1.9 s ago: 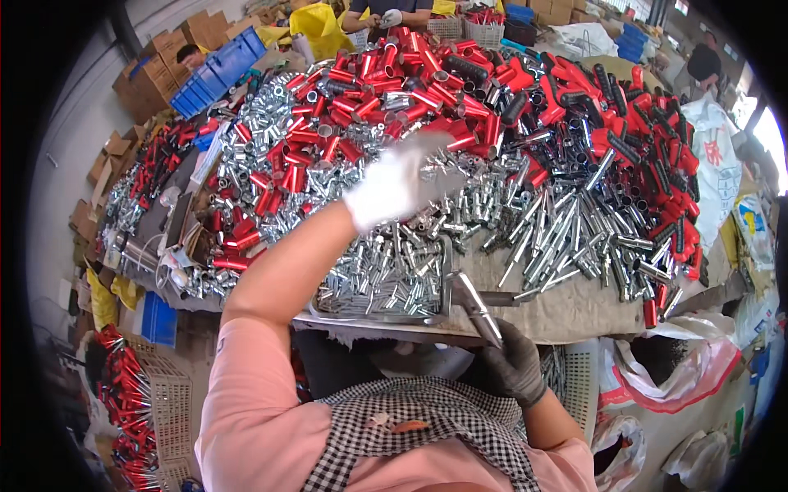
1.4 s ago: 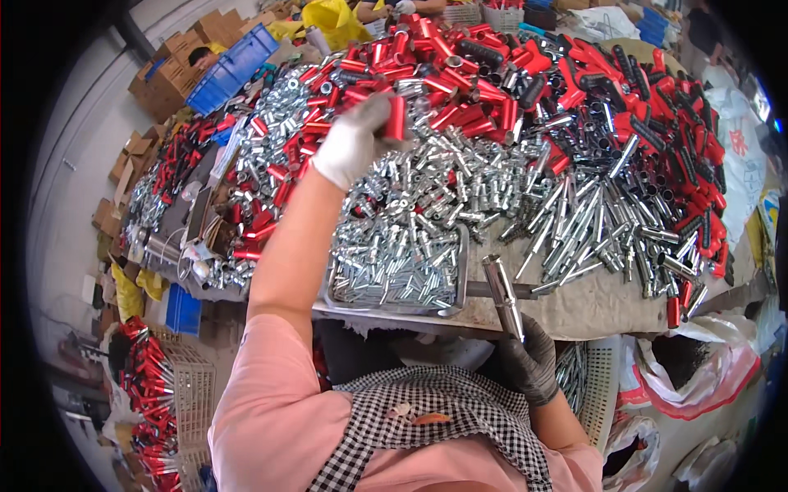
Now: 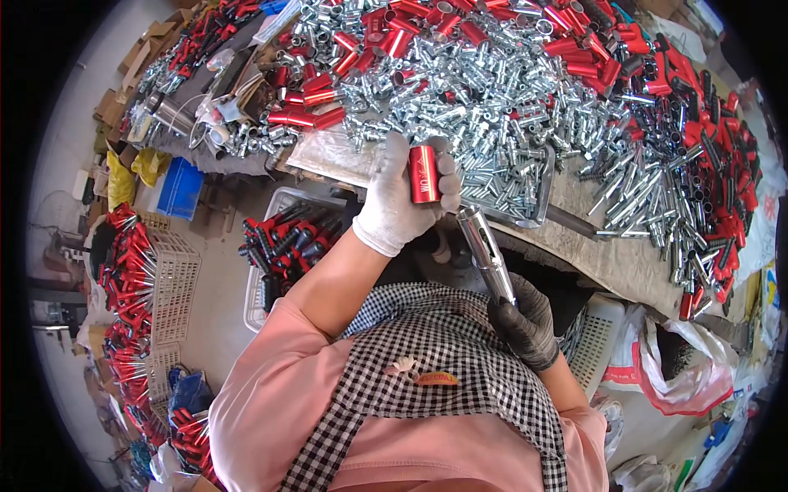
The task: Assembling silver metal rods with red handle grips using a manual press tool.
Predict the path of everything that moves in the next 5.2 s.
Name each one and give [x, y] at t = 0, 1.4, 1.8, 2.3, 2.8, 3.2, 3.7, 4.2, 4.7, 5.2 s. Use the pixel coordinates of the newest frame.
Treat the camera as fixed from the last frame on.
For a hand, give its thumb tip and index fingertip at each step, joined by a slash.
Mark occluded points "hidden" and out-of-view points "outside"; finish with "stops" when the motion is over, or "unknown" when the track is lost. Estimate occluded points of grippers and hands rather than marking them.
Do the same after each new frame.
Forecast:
silver metal tube body: [488, 256] [471, 254] [452, 297] hidden hidden hidden hidden hidden hidden hidden
red metal sleeve: [424, 175] [473, 203] [475, 251] [488, 235] [497, 228] [488, 209] [496, 213] [469, 266] [460, 318] [474, 252]
red and black handle grip: hidden hidden hidden hidden hidden hidden [660, 115] [545, 282] [516, 319] [523, 277]
small coil spring: hidden hidden hidden [589, 179] [526, 229] [518, 242] [509, 256] [499, 270] hidden hidden
left hand: [387, 131]/[443, 143] [464, 154]/[494, 179] [498, 233]/[503, 233] [492, 265]/[491, 244] [491, 242]/[486, 223] [497, 228]/[489, 210] [501, 233]/[495, 206] [452, 274]/[449, 257] [437, 342]/[434, 326] [454, 254]/[447, 245]
right hand: [501, 309]/[491, 276] [470, 296]/[455, 259] [593, 179]/[593, 166] [603, 169]/[597, 160] [523, 247]/[523, 191] [626, 62]/[658, 70] [664, 115]/[660, 107] [532, 296]/[527, 264] [515, 337]/[492, 328] [502, 295]/[500, 249]

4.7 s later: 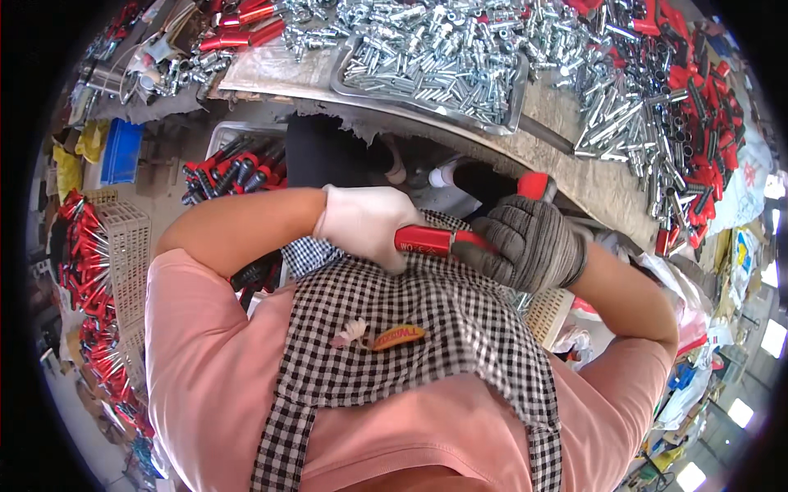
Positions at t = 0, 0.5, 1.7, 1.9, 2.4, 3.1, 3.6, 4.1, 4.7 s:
silver metal tube body: hidden hidden hidden hidden hidden [351, 175] [403, 142] [389, 201] [361, 156]
red metal sleeve: [424, 240] [437, 163] [425, 208] [417, 219] [410, 242] [423, 197] [456, 164] [430, 209] [434, 185]
red and black handle grip: [490, 240] [497, 191] [482, 226] [468, 243] [462, 258] [474, 210] [515, 200] [486, 229] [487, 220]
left hand: [398, 270]/[394, 252] [413, 166]/[404, 156] [399, 222]/[397, 208] [393, 228]/[390, 218] [392, 261]/[389, 255] [398, 191]/[391, 185] [396, 152]/[430, 118] [396, 223]/[392, 210] [405, 169]/[393, 163]
right hand: [490, 261]/[462, 251] [473, 212]/[468, 160] [471, 244]/[461, 204] [465, 247]/[451, 218] [457, 267]/[448, 233] [458, 226]/[453, 203] [483, 217]/[479, 164] [475, 227]/[468, 194] [471, 218]/[462, 194]

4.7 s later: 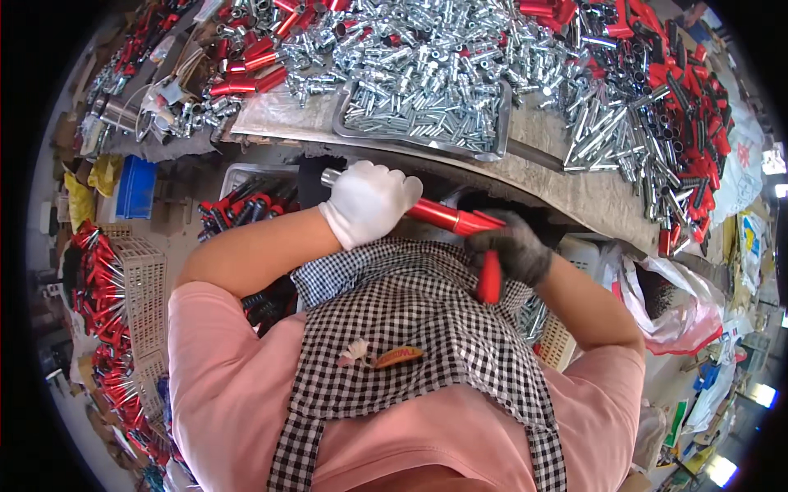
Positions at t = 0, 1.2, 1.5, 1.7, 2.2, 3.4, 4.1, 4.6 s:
silver metal tube body: [363, 191] [401, 175] [414, 196] [406, 195] [343, 176] [302, 130] [308, 130] [299, 128]
red and black handle grip: [485, 240] [349, 241] [352, 248] [342, 254] hidden hidden hidden hidden
silver hose barb fitting: hidden hidden [535, 87] [430, 160] [360, 147] [310, 117] [315, 116] [302, 112]
left hand: [405, 200]/[394, 195] [403, 217]/[400, 219] [414, 227]/[427, 225] [422, 215]/[422, 219] [360, 182]/[350, 207] [303, 120]/[328, 133] [314, 119]/[330, 131] [297, 116]/[321, 131]
right hand: [470, 240]/[459, 218] [536, 119]/[538, 96] [540, 88]/[534, 85] [434, 166]/[423, 155] [355, 145]/[341, 142] [292, 1]/outside [300, 7]/outside outside

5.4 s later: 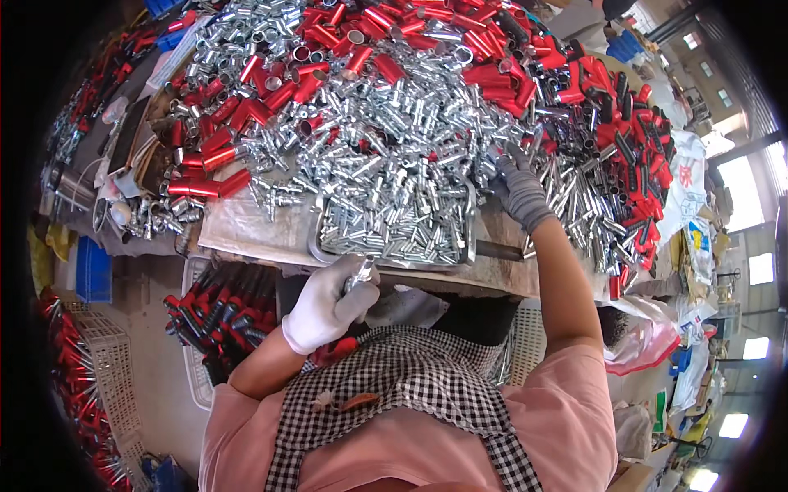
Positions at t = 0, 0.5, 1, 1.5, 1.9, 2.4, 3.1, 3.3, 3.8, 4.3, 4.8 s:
silver metal tube body: [355, 285] [404, 328] [410, 321] [397, 333] [396, 339] [397, 345] [396, 338] [396, 336] [395, 331] [356, 304] [400, 292]
red and black handle grip: [335, 352] hidden hidden hidden hidden hidden hidden hidden [355, 368] [362, 368] [443, 318]
silver hose barb fitting: [366, 269] [424, 315] [442, 303] [439, 309] [439, 327] [440, 327] [418, 366] [423, 337] [423, 320] [371, 277] hidden
silver collar nut: hidden [518, 204] [497, 253] [424, 317] [419, 335] [420, 336] [405, 367] [411, 341] [407, 325] [364, 287] hidden
left hand: [372, 289]/[373, 289] [424, 341]/[425, 333] [422, 345]/[417, 317] [418, 353]/[410, 332] [413, 357]/[408, 337] [412, 356]/[400, 341] [401, 361]/[409, 337] [405, 351]/[415, 330] [414, 344]/[401, 336] [390, 315]/[389, 308] [413, 283]/[425, 282]
right hand: [498, 186]/[497, 155] [510, 216]/[517, 180] [496, 265]/[488, 240] [437, 325]/[416, 275] [432, 356]/[413, 312] [429, 354]/[414, 331] [402, 406]/[378, 395] [367, 374]/[370, 341] [428, 350]/[406, 329] [427, 340]/[429, 308] [435, 309]/[431, 315]

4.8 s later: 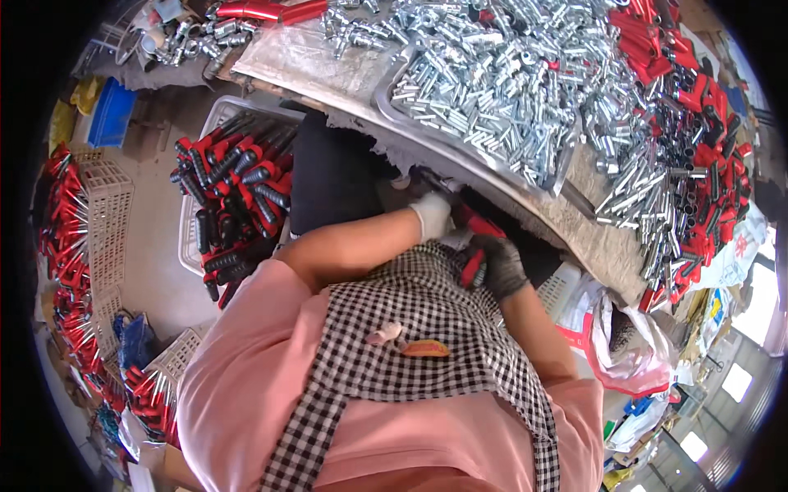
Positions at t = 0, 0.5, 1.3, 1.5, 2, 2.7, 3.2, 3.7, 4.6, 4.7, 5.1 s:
silver metal tube body: [448, 199] hidden hidden hidden hidden [376, 182] hidden hidden hidden hidden hidden
red metal sleeve: [463, 215] hidden hidden hidden hidden [424, 212] hidden hidden hidden hidden hidden
red and black handle grip: [481, 246] [464, 242] hidden hidden hidden [472, 269] [219, 213] hidden hidden hidden hidden
silver valve rod: hidden hidden hidden hidden hidden hidden hidden hidden [626, 177] [609, 194] [591, 203]
left hand: [463, 197]/[475, 201] [472, 204]/[484, 198] [449, 186]/[465, 188] [461, 202]/[458, 206] [454, 228]/[450, 210] [297, 132]/[326, 136] [228, 189]/[230, 172] [219, 134]/[218, 133] [453, 160]/[471, 139] [489, 142]/[503, 109] outside
right hand: [482, 234]/[474, 237] [459, 219]/[457, 213] [456, 201]/[448, 197] [462, 170]/[449, 161] [435, 201]/[437, 191] [481, 229]/[443, 216] [380, 223]/[364, 215] [451, 235]/[443, 219] [613, 195]/[606, 187] [592, 198]/[587, 181] [594, 197]/[569, 210]

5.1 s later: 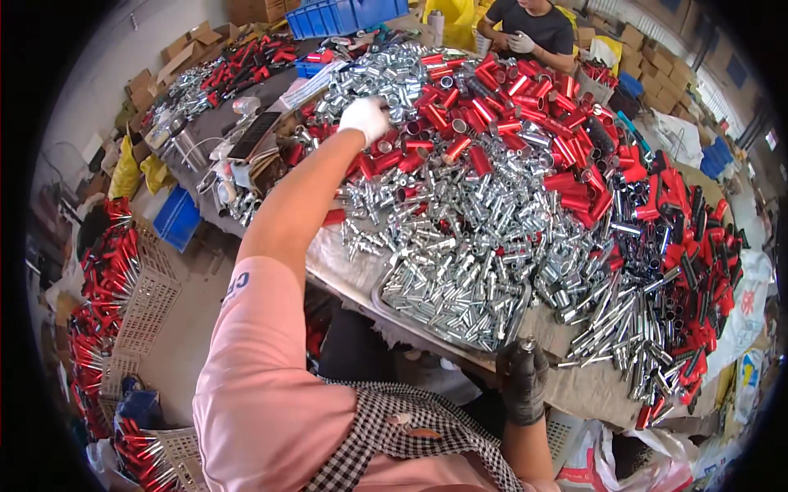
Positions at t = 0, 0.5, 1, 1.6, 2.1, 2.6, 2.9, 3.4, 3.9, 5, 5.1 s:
silver valve rod: [527, 349] [526, 340] [571, 319] [446, 394] [454, 395] [511, 391] [520, 387] [516, 382] [495, 392] [512, 358] [529, 351]
silver metal tube: hidden hidden [392, 85] [429, 385] [433, 374] [499, 358] [509, 354] [497, 351] [468, 369] [496, 334] [516, 325]
left hand: [388, 114]/[385, 113] [408, 114]/[411, 111] [387, 92]/[382, 85] [431, 403]/[435, 388] [444, 391]/[428, 389] [526, 209]/[516, 179] [522, 172]/[513, 164] [470, 268]/[490, 259] [421, 356]/[437, 340] [502, 338]/[524, 312] [556, 306]/[566, 276]
right hand: [527, 344]/[511, 358] [526, 334]/[519, 357] [551, 333]/[559, 306] [425, 401]/[454, 348] [453, 412]/[459, 382] [501, 398]/[505, 370] [514, 390]/[511, 369] [500, 387]/[513, 369] [491, 395]/[501, 387] [500, 364]/[508, 346] [514, 355]/[523, 339]

